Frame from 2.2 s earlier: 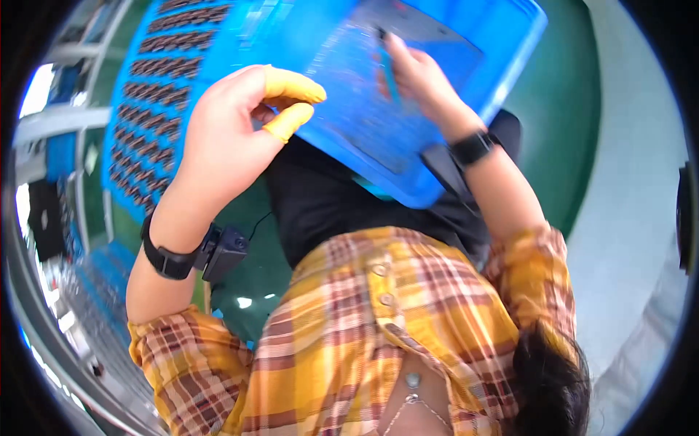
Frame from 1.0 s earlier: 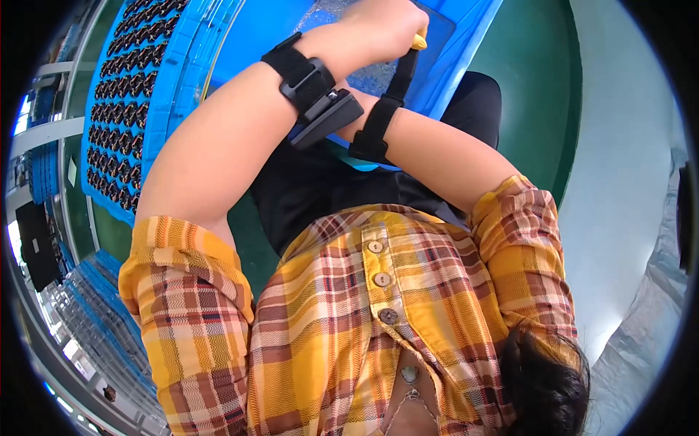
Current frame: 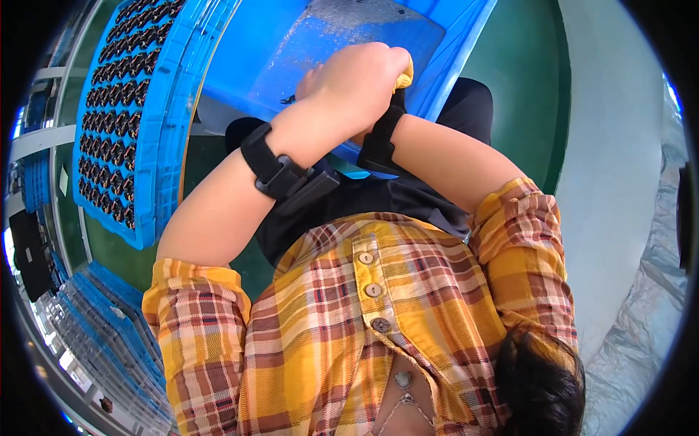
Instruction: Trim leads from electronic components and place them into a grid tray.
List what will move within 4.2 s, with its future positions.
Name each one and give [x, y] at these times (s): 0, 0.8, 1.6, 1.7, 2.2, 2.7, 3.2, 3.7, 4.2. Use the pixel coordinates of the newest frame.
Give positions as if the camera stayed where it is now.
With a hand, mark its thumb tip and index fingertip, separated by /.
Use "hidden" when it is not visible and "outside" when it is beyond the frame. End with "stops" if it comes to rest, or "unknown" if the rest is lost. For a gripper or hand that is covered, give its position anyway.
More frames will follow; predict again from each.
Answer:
blue-handled flush cutters: [291, 99] hidden hidden hidden hidden hidden [304, 71] [331, 43] [333, 23]
left hand: [383, 79]/[397, 73] [403, 59]/[416, 60] [390, 117]/[400, 111] [391, 113]/[400, 107] [403, 98]/[410, 93] [400, 101]/[434, 100] [416, 143]/[435, 118] [377, 128]/[374, 106] [403, 95]/[405, 95]
right hand: [296, 113]/[298, 100] [303, 118]/[293, 103] [301, 125]/[302, 120] [307, 119]/[307, 119] [326, 108]/[332, 108] [333, 114]/[349, 112] [293, 81]/[322, 83] [314, 22]/[316, 46] outside/[318, 12]

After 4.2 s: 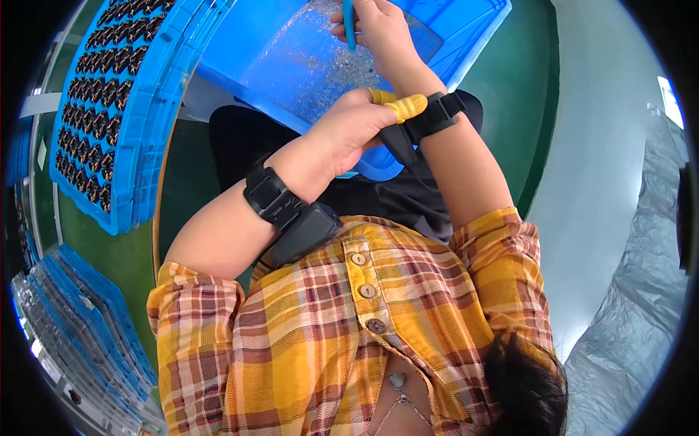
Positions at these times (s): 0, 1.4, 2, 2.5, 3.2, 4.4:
blue-handled flush cutters: [348, 20] [381, 16] [394, 24] [363, 51] [367, 67] hidden
left hand: [408, 102]/[407, 102] [426, 124]/[420, 111] [290, 78]/[295, 52] [134, 22]/[137, 3] [113, 29]/[126, 4] [139, 20]/outside
right hand: outside/[335, 6] outside [413, 5]/[379, 12] [369, 35]/[353, 52] [371, 52]/[356, 68] unknown

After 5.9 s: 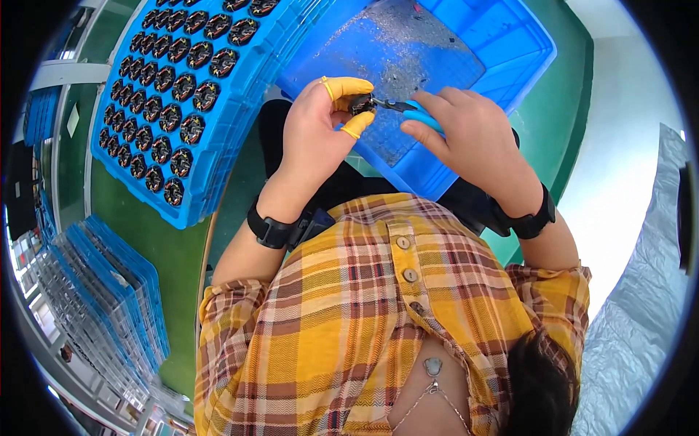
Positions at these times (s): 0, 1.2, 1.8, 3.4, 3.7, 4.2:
blue-handled flush cutters: [411, 110] [421, 113] [421, 124] [419, 126] stops
round black coil component: [362, 105] [367, 101] [367, 102] [375, 108] stops
left hand: [367, 117]/[362, 87] [376, 113]/[370, 83] [388, 118]/[373, 84] [388, 119]/[385, 96] stops
right hand: [406, 130]/[424, 106] [409, 119]/[421, 116] [411, 129]/[418, 126] [411, 133]/[422, 131] [411, 130]/[426, 144] [409, 126]/[422, 143]

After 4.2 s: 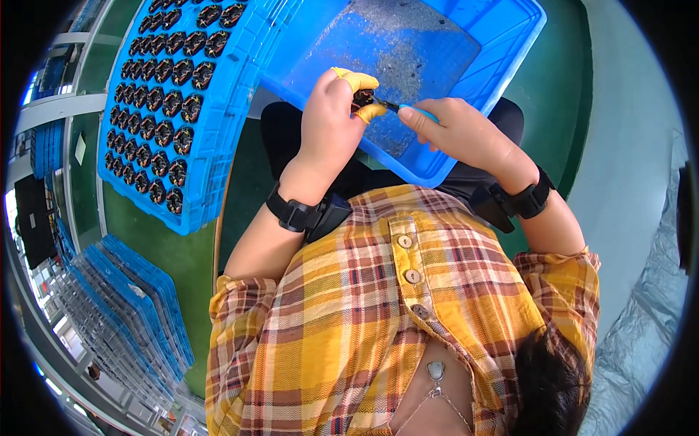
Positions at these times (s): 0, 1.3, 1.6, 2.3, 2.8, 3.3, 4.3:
round black coil component: [363, 98] [366, 97] [361, 93] [172, 35] [183, 21] hidden hidden
round black coil component: [209, 15] [209, 15] [209, 15] [209, 15] [209, 15] [208, 16] [351, 97]
left hand: [380, 110]/[372, 85] [371, 107]/[367, 90] [373, 101]/[367, 82] [186, 38]/[168, 25] [190, 24]/[177, 14] [214, 27]/[210, 5] [358, 113]/[356, 75]
right hand: [398, 114]/[418, 130] [385, 112]/[405, 116] [395, 104]/[409, 113] [401, 114]/[414, 120] [405, 115]/[415, 119] [409, 113]/[417, 117] [405, 121]/[417, 95]

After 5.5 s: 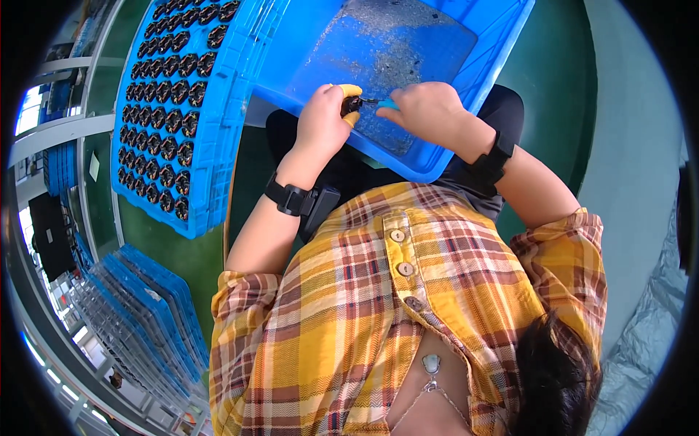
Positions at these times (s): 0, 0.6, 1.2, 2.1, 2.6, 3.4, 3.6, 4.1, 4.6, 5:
blue-handled flush cutters: [384, 104] [394, 109] [395, 110] [401, 95] [405, 113] [405, 116] [405, 116] [405, 91] [377, 98] [373, 97]
round black coil component: [351, 105] [341, 94] [347, 103] [329, 99] [161, 71] hidden hidden hidden hidden hidden
round black coil component: [216, 37] [216, 37] [216, 37] [216, 37] [216, 37] [208, 40] [207, 40] [254, 71] [308, 99] [311, 99]
left hand: [352, 116]/[356, 92] [363, 108]/[345, 81] [367, 115]/[360, 89] [355, 111]/[337, 84] [188, 67]/[168, 51] [208, 52]/[205, 32] [213, 49]/[208, 27] [280, 82]/[262, 44] [330, 112]/[307, 78] [334, 117]/[308, 78]
right hand: [380, 116]/[406, 109] [383, 115]/[400, 118] [384, 116]/[403, 121] [391, 100]/[408, 108] [403, 118]/[408, 107] [402, 123]/[406, 111] [400, 123]/[404, 110] [398, 103]/[398, 88] [371, 118]/[384, 89] [366, 120]/[384, 92]

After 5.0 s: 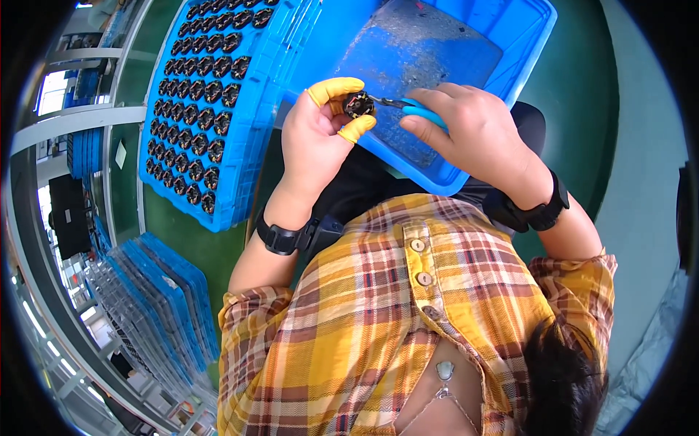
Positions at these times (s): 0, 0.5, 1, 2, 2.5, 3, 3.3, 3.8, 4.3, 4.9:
blue-handled flush cutters: [412, 108] [429, 93] [446, 108] [448, 112] [458, 111] [415, 103] [415, 109] [411, 119] [429, 119] [427, 121]
round black coil component: [358, 105] [307, 95] [231, 42] [237, 49] [237, 49] hidden hidden hidden hidden hidden
round black coil component: [239, 68] [239, 68] [239, 68] [245, 69] [221, 69] [347, 102] [370, 111] [375, 120] [367, 103] [378, 107]
left hand: [374, 123]/[353, 86] [325, 114]/[303, 76] [247, 50]/[240, 23] [258, 74]/[249, 52] [251, 75]/[232, 52] [363, 117]/[345, 85] [376, 126]/[367, 92] [379, 127]/[384, 104] [389, 116]/[375, 82] [396, 121]/[387, 92]
right hand: [405, 128]/[420, 103] [421, 106]/[427, 90] [442, 114]/[451, 103] [445, 117]/[452, 106] [453, 115]/[458, 105] [411, 119]/[422, 99] [411, 127]/[433, 110] [414, 135]/[439, 121] [418, 126]/[432, 121] [418, 130]/[431, 122]

